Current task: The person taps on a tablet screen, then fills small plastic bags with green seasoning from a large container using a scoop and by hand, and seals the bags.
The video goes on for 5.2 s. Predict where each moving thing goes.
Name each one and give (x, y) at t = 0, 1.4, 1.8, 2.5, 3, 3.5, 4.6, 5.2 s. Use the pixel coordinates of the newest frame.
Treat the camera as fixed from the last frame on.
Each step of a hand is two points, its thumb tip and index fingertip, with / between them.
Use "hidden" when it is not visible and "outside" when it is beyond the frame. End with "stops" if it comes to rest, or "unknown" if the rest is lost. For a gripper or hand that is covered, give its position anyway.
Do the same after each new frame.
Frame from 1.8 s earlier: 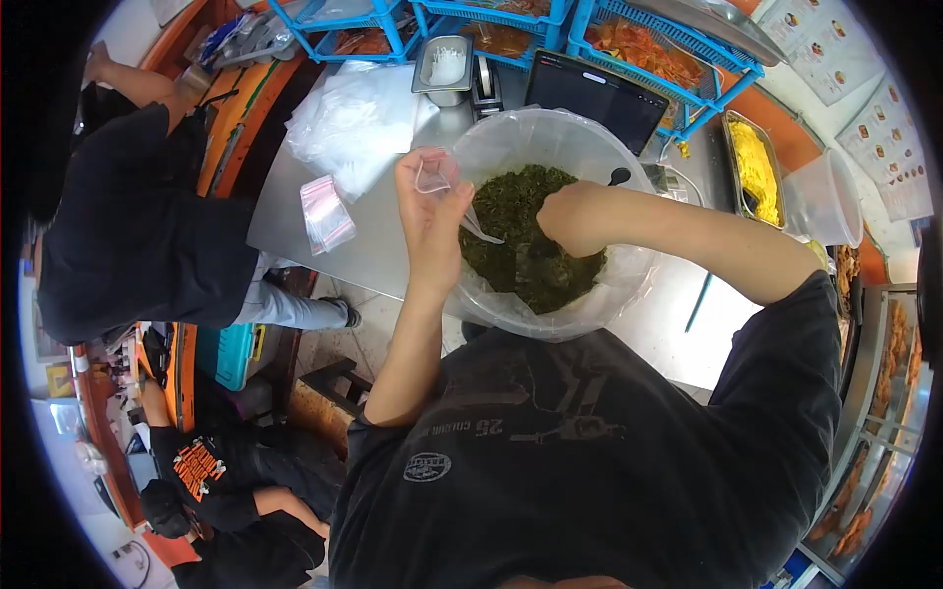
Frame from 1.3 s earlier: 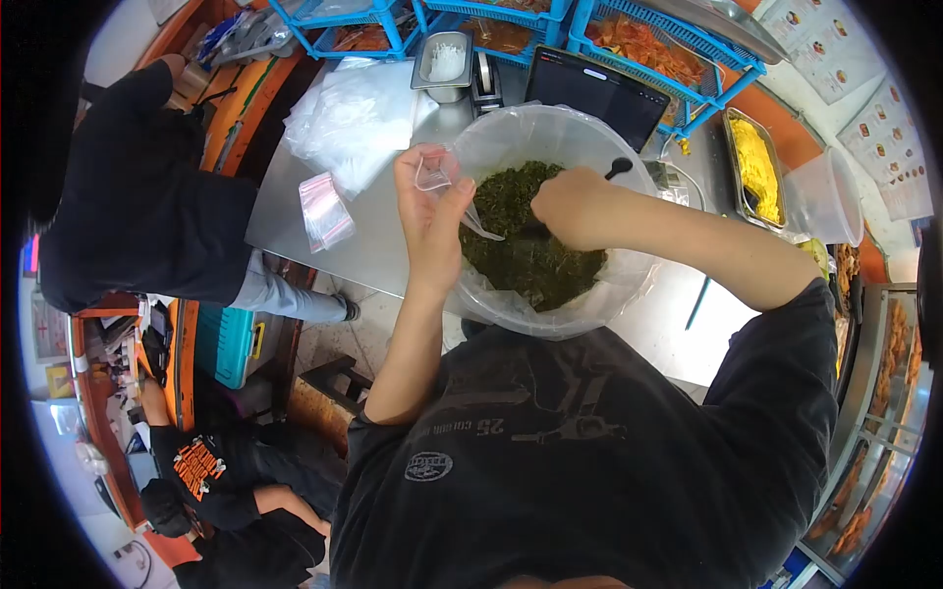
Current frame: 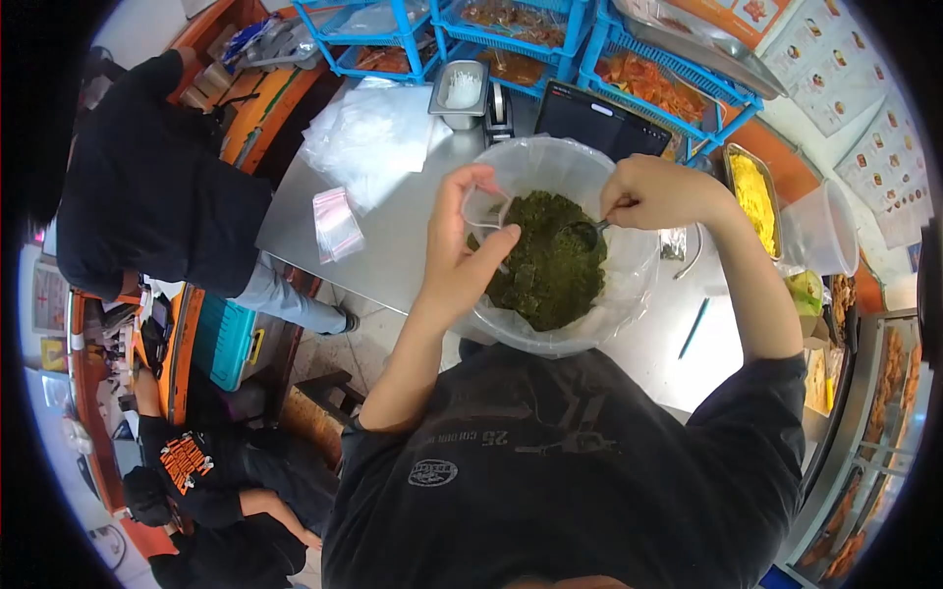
black long-handled scoop: (597, 228) (653, 232) stops
small clear zip bag: (485, 218) (546, 235) (558, 239) (558, 240) (565, 254) (564, 244) (687, 248) (687, 248)
small clear zip bag: hidden hidden hidden hidden hidden hidden (533, 182) (564, 241)
left hand: (512, 236)/(496, 172) (555, 256)/(539, 192) (556, 272)/(559, 191) (531, 222)/(536, 209) (552, 231)/(553, 222) (499, 198)/(505, 188) (513, 181)/(499, 184) (570, 246)/(562, 265)
right hand: (618, 218)/(611, 218) (579, 257)/(573, 238) (585, 251)/(581, 245) (593, 247)/(595, 241) (580, 246)/(584, 243) (604, 253)/(607, 249) (546, 240)/(549, 215) (562, 264)/(568, 261)

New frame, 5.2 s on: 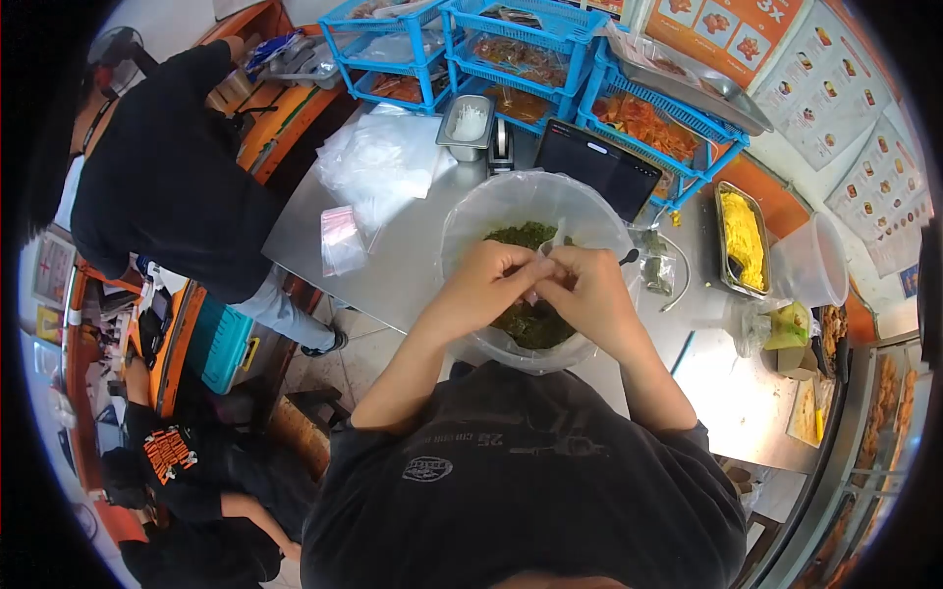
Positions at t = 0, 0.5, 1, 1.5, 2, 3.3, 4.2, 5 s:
black long-handled scoop: (626, 259) (626, 259) (626, 265) (626, 270) (625, 274) (565, 276) (560, 255) (621, 250)
small clear zip bag: (548, 262) (539, 263) (535, 266) (510, 244) (469, 237) (458, 234) (517, 255) (513, 250)
left hand: (552, 266)/(546, 284) (534, 278)/(520, 278) (555, 298)/(532, 231) (529, 252)/(500, 209) (501, 250)/(471, 197) (493, 246)/(456, 196) (533, 274)/(527, 225) (532, 274)/(502, 212)
right hand: (545, 283)/(551, 281) (553, 276)/(558, 280) (553, 272)/(554, 267) (553, 263)/(550, 249) (574, 304)/(574, 300) (574, 271)/(562, 273) (576, 272)/(576, 264) (533, 271)/(528, 259)

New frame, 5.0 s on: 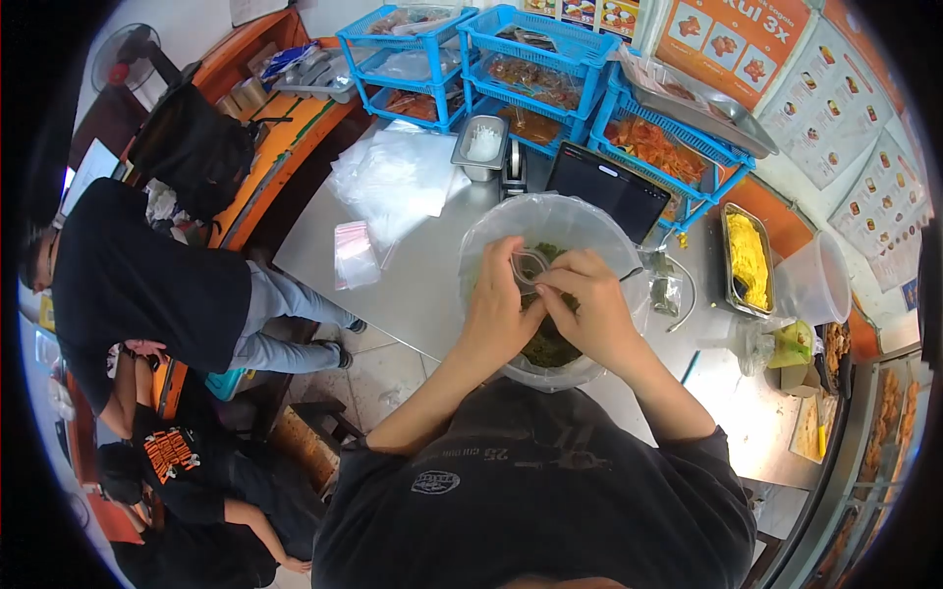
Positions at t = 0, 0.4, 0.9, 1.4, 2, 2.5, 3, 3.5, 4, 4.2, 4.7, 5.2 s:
small clear zip bag: (530, 271) (543, 274) (550, 290) (549, 303) (638, 230) (654, 260) (669, 291) stops
small clear zip bag: hidden hidden hidden hidden hidden (348, 254) (574, 232) (556, 268) (542, 290) (547, 270) (553, 276) (522, 263)
left hand: (547, 295)/(521, 235) (539, 287)/(528, 241) (530, 270)/(531, 267) (539, 279)/(539, 279) (392, 227)/(389, 225) (397, 238)/(391, 237) (552, 260)/(558, 244) (556, 285)/(552, 293) (539, 303)/(525, 303) (538, 301)/(521, 276) (558, 294)/(545, 250) (544, 276)/(519, 233)
right hand: (549, 292)/(544, 280) (569, 291)/(563, 279) (578, 290)/(579, 286) (572, 298)/(574, 294) (646, 244)/(646, 240) (655, 239)/(655, 234) (565, 266)/(562, 257) (556, 292)/(559, 293) (555, 306)/(563, 313) (569, 281)/(576, 290) (561, 299)/(567, 286) (571, 263)/(575, 251)

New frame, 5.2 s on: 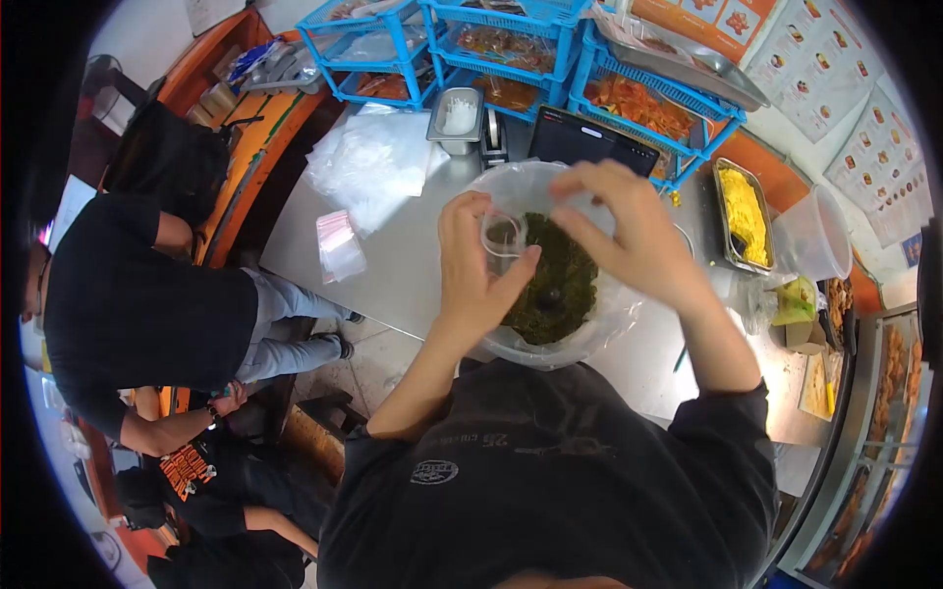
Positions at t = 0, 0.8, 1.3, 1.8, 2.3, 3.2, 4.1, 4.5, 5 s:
black long-handled scoop: (557, 294) (584, 202) (575, 211) (602, 219) (588, 229) (603, 227) (567, 226) (603, 269) (606, 228)
small clear zip bag: (504, 239) (467, 235) (469, 236) (470, 236) (485, 244) (478, 244) (515, 243) (509, 245) (516, 248)
left hand: (529, 250)/(497, 207) (502, 244)/(479, 208) (502, 246)/(479, 210) (504, 244)/(477, 211) (507, 253)/(491, 208) (502, 252)/(484, 213) (536, 257)/(528, 211) (527, 262)/(504, 212) (541, 272)/(501, 208)
right hand: (556, 235)/(559, 221) (538, 229)/(540, 230) (541, 253)/(542, 253) (574, 276)/(562, 281) (605, 228)/(589, 227) (573, 284)/(564, 289) (579, 237)/(572, 224) (597, 263)/(594, 254) (544, 268)/(543, 259)

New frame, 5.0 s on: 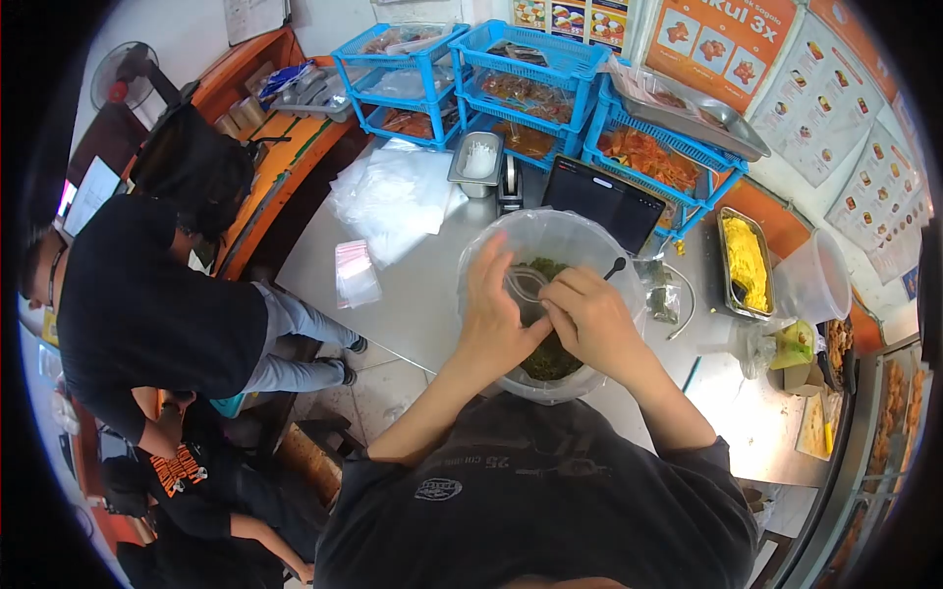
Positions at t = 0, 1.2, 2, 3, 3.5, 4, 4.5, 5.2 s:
small clear zip bag: (528, 289) (545, 311) (642, 231) (658, 301) stops
small clear zip bag: hidden hidden (340, 279) (540, 278) (552, 301) (558, 330) (553, 324) (524, 273)
left hand: (549, 312)/(517, 252) (540, 291)/(543, 289) (374, 247)/(370, 243) (504, 245)/(508, 244) (560, 313)/(540, 326) (552, 326)/(543, 338) (563, 345)/(544, 280) (537, 292)/(512, 248)
right hand: (552, 308)/(551, 300) (555, 300)/(558, 297) (663, 240)/(665, 229) (563, 288)/(561, 289) (554, 320)/(558, 322) (554, 330)/(559, 338) (565, 317)/(571, 324) (567, 291)/(564, 278)

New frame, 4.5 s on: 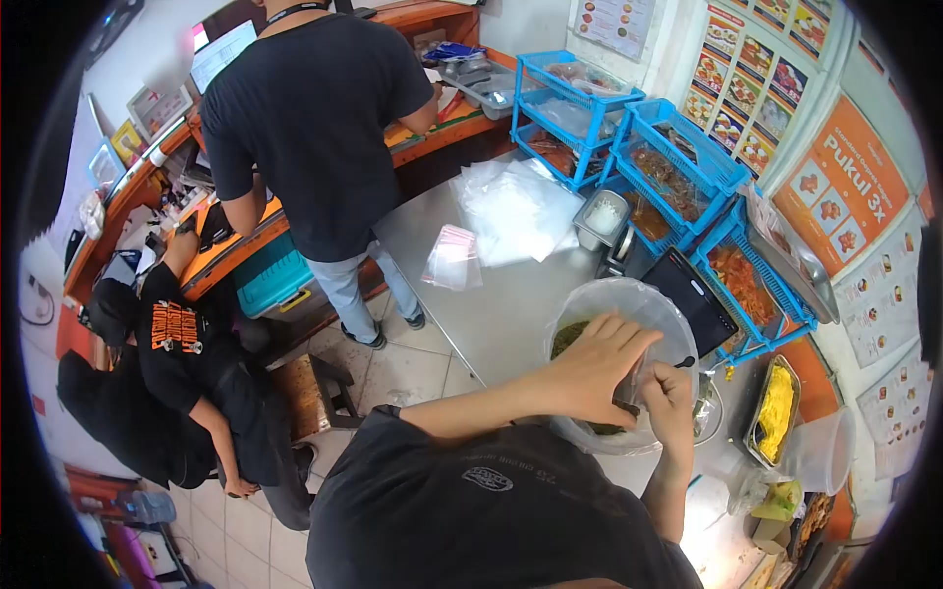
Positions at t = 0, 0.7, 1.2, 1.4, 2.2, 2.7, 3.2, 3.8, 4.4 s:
black long-handled scoop: (679, 365) (680, 372) (680, 375) (671, 334) (672, 366) (665, 363) (676, 349) (674, 384) (696, 390)
small clear zip bag: (634, 383) (635, 331) (593, 309) (593, 305) (595, 309) (609, 328) (626, 346) (615, 341) (629, 354)
left hand: (636, 403)/(651, 344) (633, 352)/(635, 308) (607, 322)/(607, 287) (603, 318)/(604, 286) (610, 323)/(608, 291) (618, 348)/(625, 308) (635, 366)/(638, 333) (621, 359)/(621, 314) (631, 377)/(636, 316)
right hand: (642, 382)/(644, 390) (664, 361)/(666, 349) (639, 392)/(638, 385) (629, 359)/(627, 354) (633, 398)/(617, 401) (683, 366)/(667, 363) (684, 361)/(686, 355) (675, 395)/(676, 388) (637, 370)/(638, 363)

